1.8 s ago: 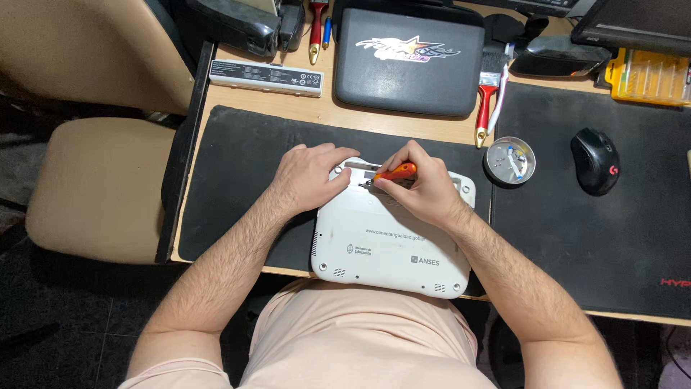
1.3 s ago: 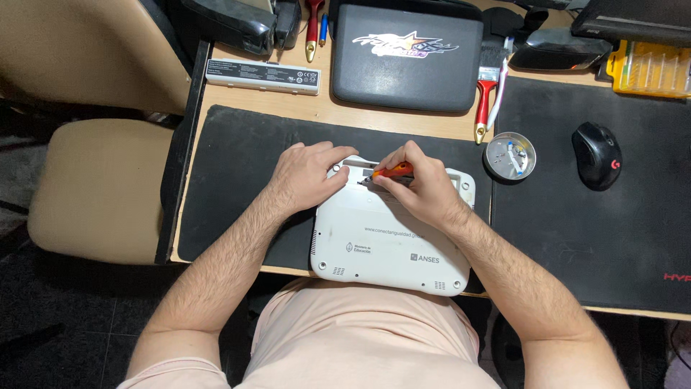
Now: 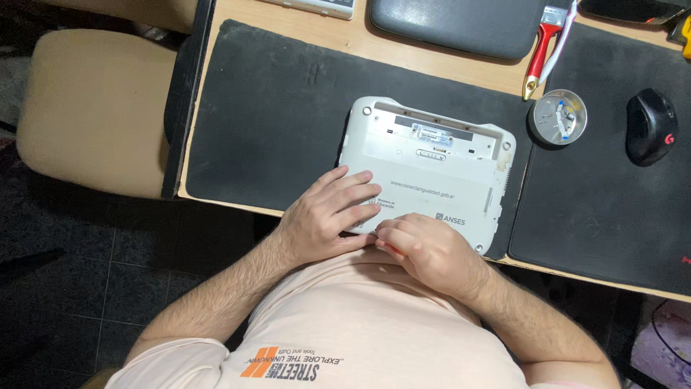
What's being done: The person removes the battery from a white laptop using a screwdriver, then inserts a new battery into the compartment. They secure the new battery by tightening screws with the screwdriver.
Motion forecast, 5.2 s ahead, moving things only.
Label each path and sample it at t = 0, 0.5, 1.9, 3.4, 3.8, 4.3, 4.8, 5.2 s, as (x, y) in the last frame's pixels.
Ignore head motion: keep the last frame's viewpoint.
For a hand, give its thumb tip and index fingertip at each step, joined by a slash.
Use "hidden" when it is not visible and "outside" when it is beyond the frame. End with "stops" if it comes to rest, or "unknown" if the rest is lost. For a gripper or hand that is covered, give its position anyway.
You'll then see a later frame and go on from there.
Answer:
orange and red screwdriver: (391, 249) (394, 242) (405, 229) (390, 250) (396, 240) (396, 236) (399, 245) (398, 239)
right hand: (381, 246)/(378, 235) (385, 245)/(384, 235) (402, 238)/(387, 227) (386, 258)/(364, 249) (396, 248)/(382, 227) (390, 244)/(380, 234) (396, 271)/(385, 231) (394, 251)/(379, 238)

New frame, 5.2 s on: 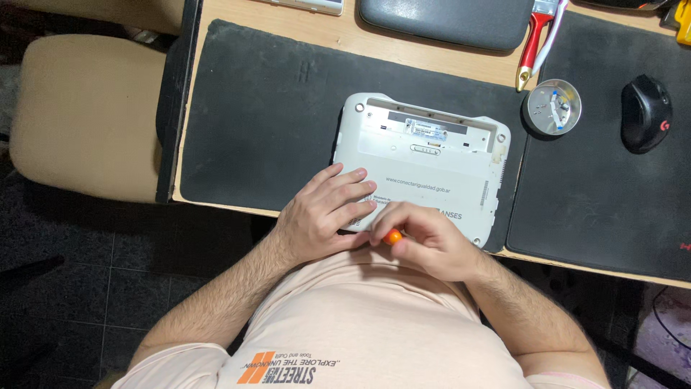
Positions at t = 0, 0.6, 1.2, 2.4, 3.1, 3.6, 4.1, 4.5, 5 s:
orange and red screwdriver: (392, 236) (393, 236) (403, 223) (400, 230) (393, 227) (395, 232) (395, 233) stops
right hand: (389, 248)/(373, 235) (382, 254)/(381, 230) (389, 233)/(376, 216) (386, 238)/(373, 223) (390, 232)/(377, 220) (385, 238)/(378, 221) (386, 240)/(377, 224) (392, 236)/(372, 220) (389, 242)/(383, 227)

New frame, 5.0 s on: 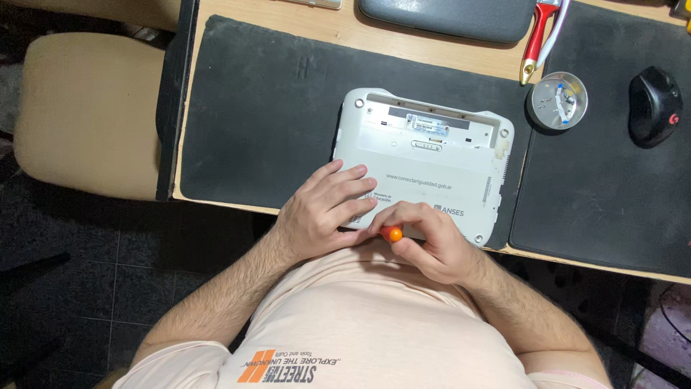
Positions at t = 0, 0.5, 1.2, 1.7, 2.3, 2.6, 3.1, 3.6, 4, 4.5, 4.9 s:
orange and red screwdriver: (391, 233) (390, 233) (397, 226) (432, 208) (623, 125) (626, 134) (377, 199) (339, 215) (335, 217) (342, 222) (348, 225)
left hand: (379, 233)/(377, 203) (379, 232)/(377, 203) (380, 235)/(376, 203) (381, 232)/(376, 203) (381, 230)/(373, 205) (376, 234)/(372, 199) (351, 228)/(348, 193) stops
right hand: (389, 241)/(383, 225) (397, 247)/(377, 222) (385, 234)/(376, 209) (432, 214)/(426, 190) (590, 112)/(607, 110) (593, 118)/(610, 124) (364, 210)/(367, 185) (337, 215)/(326, 202) (331, 219)/(325, 205) (337, 228)/(311, 229) (335, 251)/(341, 224)

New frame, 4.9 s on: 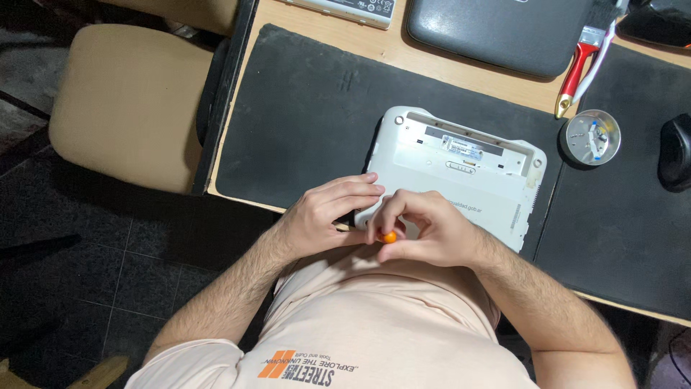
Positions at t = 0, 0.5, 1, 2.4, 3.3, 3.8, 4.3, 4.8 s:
orange and red screwdriver: (385, 237) (379, 222) (378, 228) (377, 220) (379, 219) (380, 226) (379, 230) (383, 219)
right hand: (371, 261)/(378, 235) (382, 224)/(357, 225) (368, 243)/(368, 222) (377, 229)/(362, 215) (387, 220)/(360, 212) (377, 230)/(368, 223) (374, 258)/(372, 220) (373, 228)/(359, 204)

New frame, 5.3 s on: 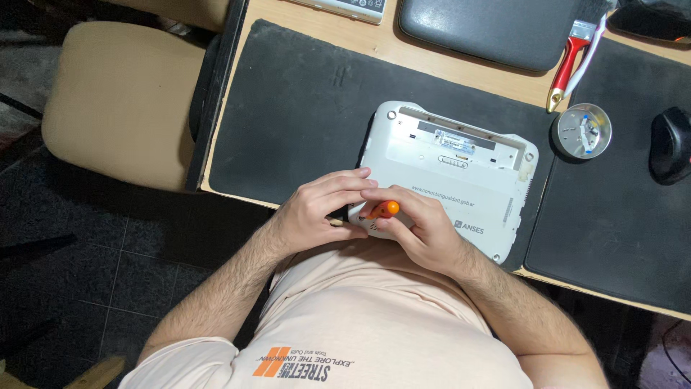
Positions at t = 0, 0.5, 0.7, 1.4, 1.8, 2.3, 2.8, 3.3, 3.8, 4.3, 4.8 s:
orange and red screwdriver: (382, 211) (404, 199) (433, 187) (658, 151) outside (549, 219) (543, 260) (527, 260) (524, 262) (537, 260) (532, 263)
left hand: (374, 235)/(376, 197) (375, 235)/(375, 197) (375, 236)/(375, 196) (430, 243)/(427, 203) (425, 242)/(425, 206) (442, 250)/(452, 196) (467, 264)/(494, 205) (470, 265)/(493, 203) (473, 265)/(487, 211) stops
right hand: (376, 217)/(363, 193) (403, 204)/(392, 180) (442, 186)/(428, 163) (629, 136)/(634, 130) (671, 136)/(672, 140) (525, 222)/(593, 201) (515, 257)/(570, 251) (510, 257)/(537, 256) (501, 255)/(538, 257) (519, 260)/(531, 254) (521, 267)/(541, 265)

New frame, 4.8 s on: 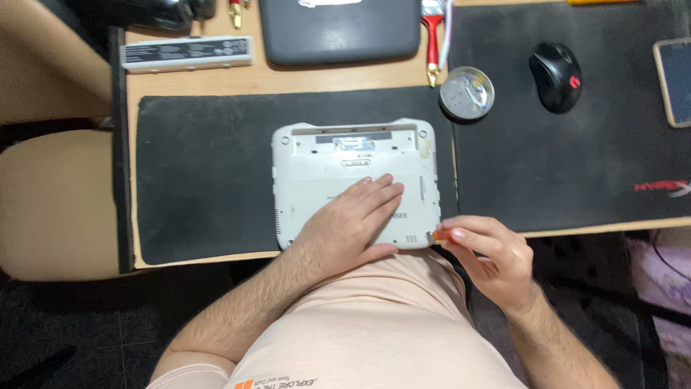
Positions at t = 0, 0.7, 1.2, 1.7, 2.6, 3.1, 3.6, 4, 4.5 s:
right hand: (439, 240)/(448, 233) (442, 239)/(460, 234) (437, 242)/(449, 240) (452, 239)/(450, 232) (463, 235)/(452, 233) (459, 236)/(439, 221) (464, 234)/(455, 232) (463, 230)/(449, 231) (449, 243)/(447, 232)

